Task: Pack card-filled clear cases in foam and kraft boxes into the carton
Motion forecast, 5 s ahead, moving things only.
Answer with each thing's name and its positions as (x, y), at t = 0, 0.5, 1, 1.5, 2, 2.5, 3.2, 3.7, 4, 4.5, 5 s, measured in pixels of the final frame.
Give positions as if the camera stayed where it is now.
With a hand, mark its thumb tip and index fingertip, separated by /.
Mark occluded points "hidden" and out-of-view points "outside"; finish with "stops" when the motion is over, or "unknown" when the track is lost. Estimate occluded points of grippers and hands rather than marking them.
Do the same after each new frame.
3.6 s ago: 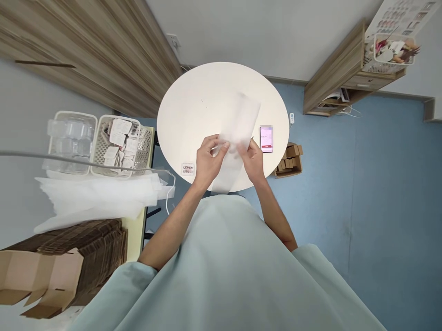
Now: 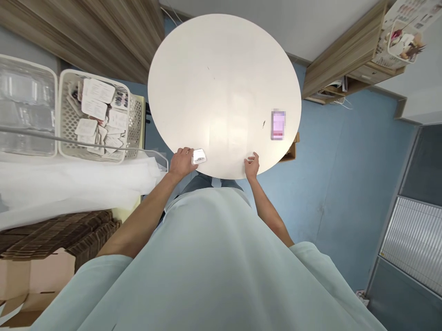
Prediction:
white foam sheet: (228, 106) (230, 104) (231, 105) (221, 101) (221, 104) (221, 104) (225, 105) (219, 109) (219, 109) (221, 108) (222, 107)
clear case with card: (199, 156) (222, 155) (221, 156) (218, 157) (220, 158) (219, 157) hidden hidden hidden hidden hidden
left hand: (198, 164)/(196, 150) (218, 162)/(221, 149) (220, 163)/(220, 148) (214, 155)/(214, 156) (212, 155)/(212, 156) (211, 154)/(209, 152) (221, 171)/(226, 156) (218, 170)/(224, 160) (219, 162)/(218, 153) (214, 153)/(210, 143) (217, 152)/(220, 141)
right hand: (246, 159)/(252, 152) (245, 161)/(247, 160) (231, 162)/(231, 163) (213, 164)/(212, 166) (226, 159)/(228, 158) (222, 157)/(226, 159) (223, 156)/(227, 161) (233, 165)/(224, 157) (229, 160)/(226, 156) (226, 150)/(228, 151) (224, 153)/(220, 146)

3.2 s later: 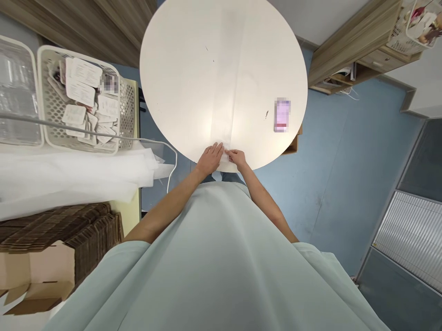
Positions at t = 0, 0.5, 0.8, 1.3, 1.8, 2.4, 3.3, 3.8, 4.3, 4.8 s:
white foam sheet: (225, 92) (218, 96) (218, 97) (221, 96) (222, 94) (217, 113) (214, 106) (219, 118) (217, 129) (214, 124)
left hand: (221, 164)/(226, 148) (218, 162)/(224, 152) (219, 154)/(218, 145) (214, 145)/(209, 134) (216, 144)/(220, 132) (219, 165)/(218, 150) (214, 143)/(209, 134) (217, 163)/(221, 151) (218, 164)/(219, 158) (215, 151)/(210, 150)
right hand: (223, 148)/(227, 154) (233, 157)/(224, 149) (229, 153)/(226, 149) (226, 142)/(228, 143) (224, 144)/(220, 138) (226, 164)/(222, 153) (224, 140)/(224, 131) (226, 159)/(220, 151) (226, 162)/(223, 155) (224, 147)/(224, 140)

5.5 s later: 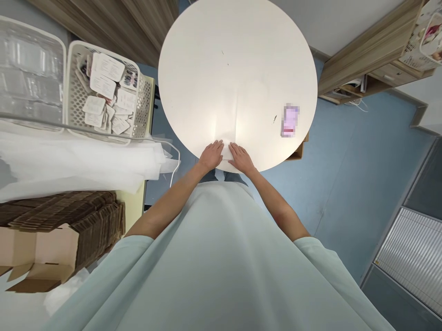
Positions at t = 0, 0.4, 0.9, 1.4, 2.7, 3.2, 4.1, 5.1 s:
white foam sheet: (226, 129) (229, 139) (228, 130) (229, 124) (228, 137) (227, 153) (225, 145) (196, 142)
left hand: (221, 155)/(224, 145) (221, 169)/(224, 155) (226, 148)/(218, 152) (225, 147)/(229, 135) (222, 146)/(222, 137) (222, 170)/(226, 158) (223, 148)/(217, 145) (189, 146)/(189, 141)
right hand: (229, 160)/(227, 145) (229, 169)/(229, 157) (232, 145)/(234, 151) (230, 148)/(226, 137) (234, 145)/(234, 137) (229, 169)/(228, 157) (232, 145)/(230, 138) (201, 146)/(204, 148)

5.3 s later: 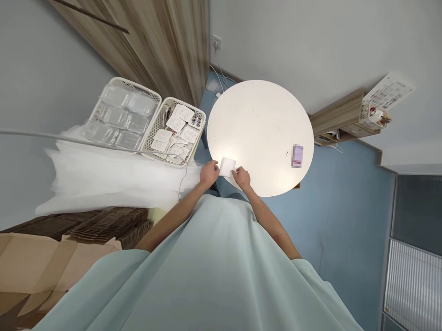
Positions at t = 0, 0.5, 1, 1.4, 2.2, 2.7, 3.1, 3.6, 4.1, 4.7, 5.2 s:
kraft cardboard mailer box: (59, 274) (59, 274) (59, 274) (83, 267) (85, 263) outside outside (265, 199) (265, 174) (262, 167) (260, 166)
left hand: (217, 168)/(219, 163) (212, 188)/(214, 180) (167, 246)/(167, 235) (122, 261)/(119, 254) (107, 270)/(119, 257) outside outside/(114, 328) (246, 217)/(262, 210) (251, 194)/(260, 192) (244, 183)/(250, 183) (243, 180)/(243, 184)
right hand: (233, 171)/(235, 172) (238, 187)/(237, 186) (215, 228)/(214, 225) (186, 247)/(186, 244) (134, 268)/(131, 254) (103, 273)/(110, 265) outside/(154, 289) (299, 209)/(298, 206) (286, 190)/(287, 192) (277, 182)/(279, 185) (277, 182)/(277, 182)

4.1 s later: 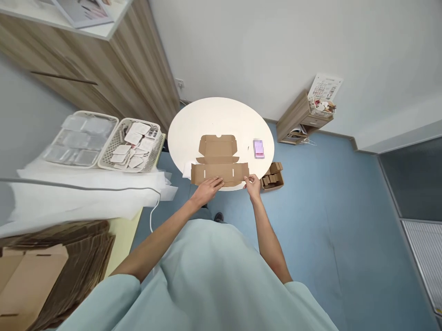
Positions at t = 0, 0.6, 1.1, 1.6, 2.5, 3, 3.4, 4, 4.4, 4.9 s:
left hand: (213, 188)/(224, 185) (210, 183)/(217, 182) (209, 180)/(210, 184) (214, 177)/(216, 180) (211, 180)/(218, 179) (210, 176)/(208, 164) (211, 172)/(213, 166) (217, 175)/(213, 172) (219, 176)/(213, 173) (216, 174)/(213, 175)
right hand: (244, 176)/(247, 178) (241, 174)/(244, 176) (244, 175)/(244, 175) (237, 160)/(237, 155) (228, 160)/(228, 155) (228, 184)/(231, 161) (230, 182)/(233, 163) (229, 183)/(232, 164) (229, 185)/(231, 165) (230, 182)/(233, 168)

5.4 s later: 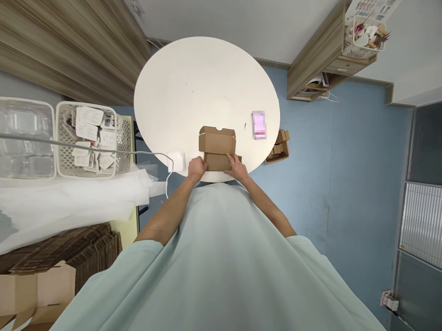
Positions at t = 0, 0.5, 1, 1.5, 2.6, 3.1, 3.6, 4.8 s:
white foam sheet: (177, 161) (177, 161) (177, 161) (177, 161) (177, 161) (177, 161) (178, 160) (217, 162)
left hand: (205, 165)/(204, 165) (206, 165)/(205, 164) (205, 166)/(205, 164) (205, 166)/(205, 165) (208, 166)/(208, 165) (201, 162)/(198, 161) (180, 163)/(169, 161) (214, 164)/(211, 155)
right hand: (224, 172)/(226, 153) (238, 162)/(239, 161) (238, 161)/(237, 160) (232, 164)/(233, 160) (236, 160)/(234, 162) (235, 158)/(238, 162) (229, 162)/(230, 167) (220, 163)/(221, 157)

